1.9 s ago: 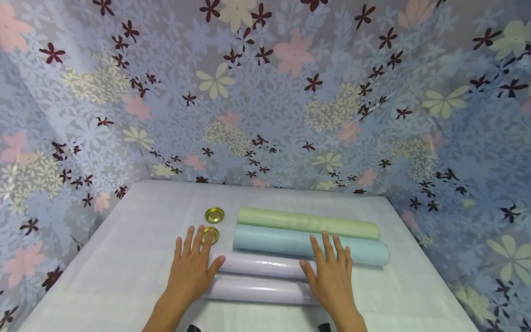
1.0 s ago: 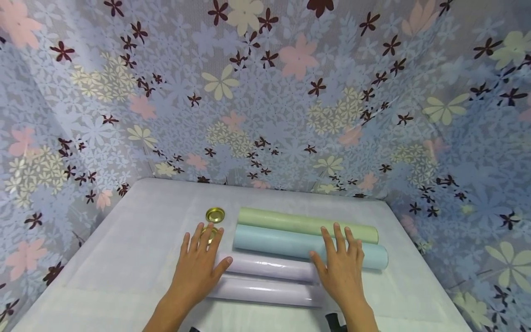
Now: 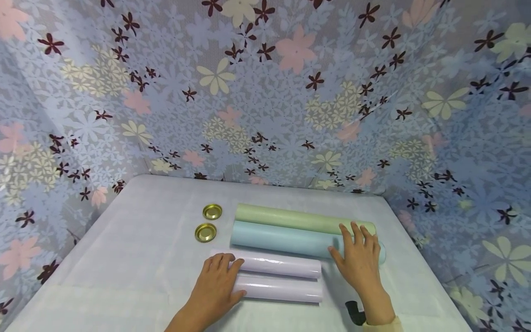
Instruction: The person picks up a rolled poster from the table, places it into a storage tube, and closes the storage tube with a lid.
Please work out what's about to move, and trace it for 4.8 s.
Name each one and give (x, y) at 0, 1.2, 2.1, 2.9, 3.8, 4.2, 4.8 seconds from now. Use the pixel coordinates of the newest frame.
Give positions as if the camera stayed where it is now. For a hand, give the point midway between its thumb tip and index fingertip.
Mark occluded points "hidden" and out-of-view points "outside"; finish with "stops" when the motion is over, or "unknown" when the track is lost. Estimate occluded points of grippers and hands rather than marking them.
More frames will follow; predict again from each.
left hand: (251, 275) (248, 286) (247, 290) (248, 291) (246, 289) (246, 287) (242, 279)
right hand: (341, 236) (336, 244) (335, 245) (333, 249) (332, 248) (335, 246) (341, 243)

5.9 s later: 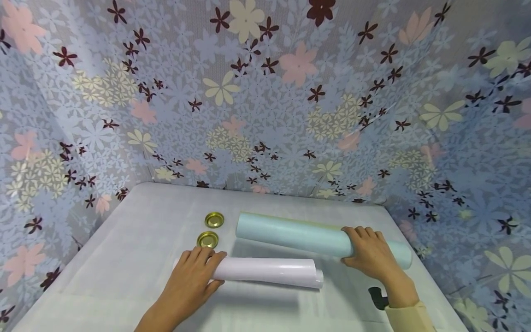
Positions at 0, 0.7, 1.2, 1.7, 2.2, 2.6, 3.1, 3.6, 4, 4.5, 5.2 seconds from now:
rolled white poster: (246, 270) (232, 258) (220, 252) (207, 248) (199, 246) (188, 245) (181, 242) (175, 239) (171, 237) (170, 234) (170, 232)
light blue storage tube: (324, 241) (329, 238) (334, 236) (337, 235) (339, 233) (339, 231) (341, 231) (343, 231) (346, 233) (347, 235) (346, 238)
left hand: (232, 267) (219, 256) (207, 251) (195, 248) (187, 246) (177, 244) (170, 242) (166, 239) (162, 238) stops
right hand: (348, 243) (353, 240) (357, 238) (360, 238) (363, 236) (362, 233) (365, 232) (367, 233) (369, 235) (371, 238) (372, 240)

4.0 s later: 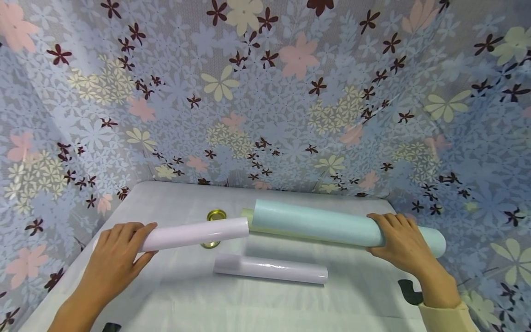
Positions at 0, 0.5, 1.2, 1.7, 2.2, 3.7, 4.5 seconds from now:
rolled white poster: (173, 237) (171, 234) (171, 232) (173, 231) (174, 231) (196, 232) (207, 233)
light blue storage tube: (349, 229) (351, 231) (350, 234) (349, 234) (346, 234) (339, 235) hidden
left hand: (163, 238) (163, 236) (163, 235) (165, 235) (172, 231) (187, 231) (196, 233)

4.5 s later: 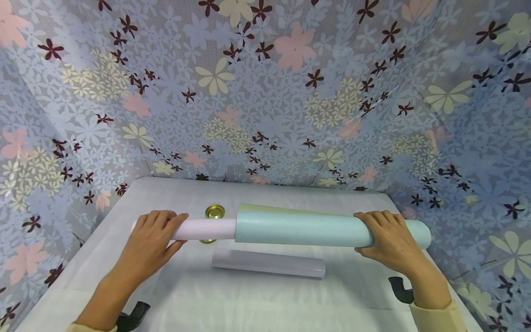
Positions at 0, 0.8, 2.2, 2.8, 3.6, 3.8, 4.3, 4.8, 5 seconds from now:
rolled white poster: (203, 229) (207, 229) (212, 231) (214, 232) (216, 234) (216, 234) (215, 231) (206, 229) (206, 227)
left hand: (193, 229) (201, 228) (217, 230) (224, 230) (228, 230) (228, 230) (224, 230) (209, 227) (200, 226)

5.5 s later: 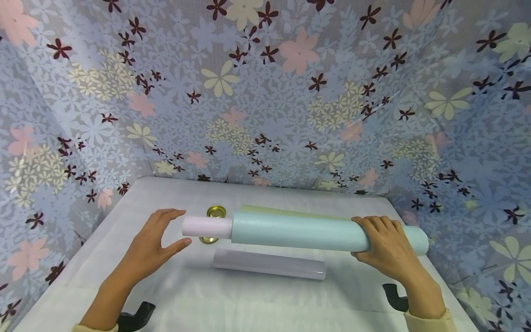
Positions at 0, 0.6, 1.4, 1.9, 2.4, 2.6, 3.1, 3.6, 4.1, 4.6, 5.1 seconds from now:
rolled white poster: (207, 227) (206, 228) (206, 231) (210, 232) (214, 233) (215, 233) (217, 235) (219, 234) (221, 235) hidden hidden
left hand: (195, 227) (196, 225) (197, 227) (206, 228) (214, 230) (216, 230) (221, 230) (225, 230) (229, 231) (232, 232) (233, 233)

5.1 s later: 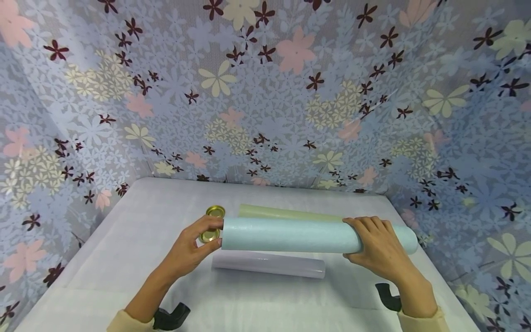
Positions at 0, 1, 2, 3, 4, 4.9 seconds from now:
left hand: (232, 232) (217, 224) (220, 224) (223, 229) stops

